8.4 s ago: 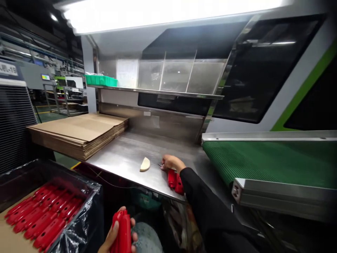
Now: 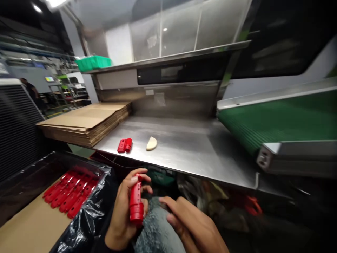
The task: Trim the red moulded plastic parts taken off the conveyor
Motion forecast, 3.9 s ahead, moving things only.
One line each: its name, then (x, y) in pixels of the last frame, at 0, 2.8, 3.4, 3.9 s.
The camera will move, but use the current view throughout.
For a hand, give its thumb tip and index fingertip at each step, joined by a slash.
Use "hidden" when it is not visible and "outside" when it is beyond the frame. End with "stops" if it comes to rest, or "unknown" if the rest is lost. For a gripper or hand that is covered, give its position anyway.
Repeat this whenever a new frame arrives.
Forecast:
red moulded plastic part: (136, 202) (137, 203) (122, 207) (133, 204)
thin metal trimming knife: hidden (190, 149) (183, 148) (183, 148)
cream wedge-shaped sponge: (152, 144) (152, 144) (149, 153) (148, 197)
left hand: (138, 176)/(146, 170) (133, 189)/(128, 169) (118, 197)/(115, 182) (121, 188)/(121, 178)
right hand: (166, 229)/(160, 198) (177, 142)/(180, 140) (143, 154)/(148, 150) (145, 190)/(146, 184)

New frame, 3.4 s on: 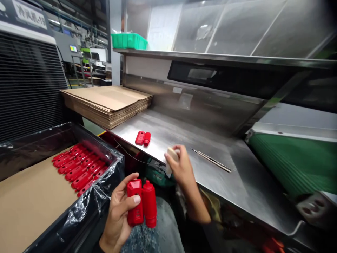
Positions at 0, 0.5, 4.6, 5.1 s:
red moulded plastic part: (142, 203) (148, 201) hidden (207, 173)
cream wedge-shaped sponge: (172, 155) (164, 199) hidden hidden
left hand: (139, 192)/(135, 174) (140, 182)/(139, 171) unknown
right hand: (165, 153)/(169, 151) (162, 192)/(162, 184) unknown

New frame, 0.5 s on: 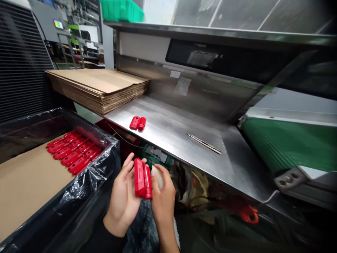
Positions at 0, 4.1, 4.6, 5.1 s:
red moulded plastic part: (143, 179) hidden (199, 154) (199, 154)
cream wedge-shaped sponge: (157, 177) hidden hidden (184, 194)

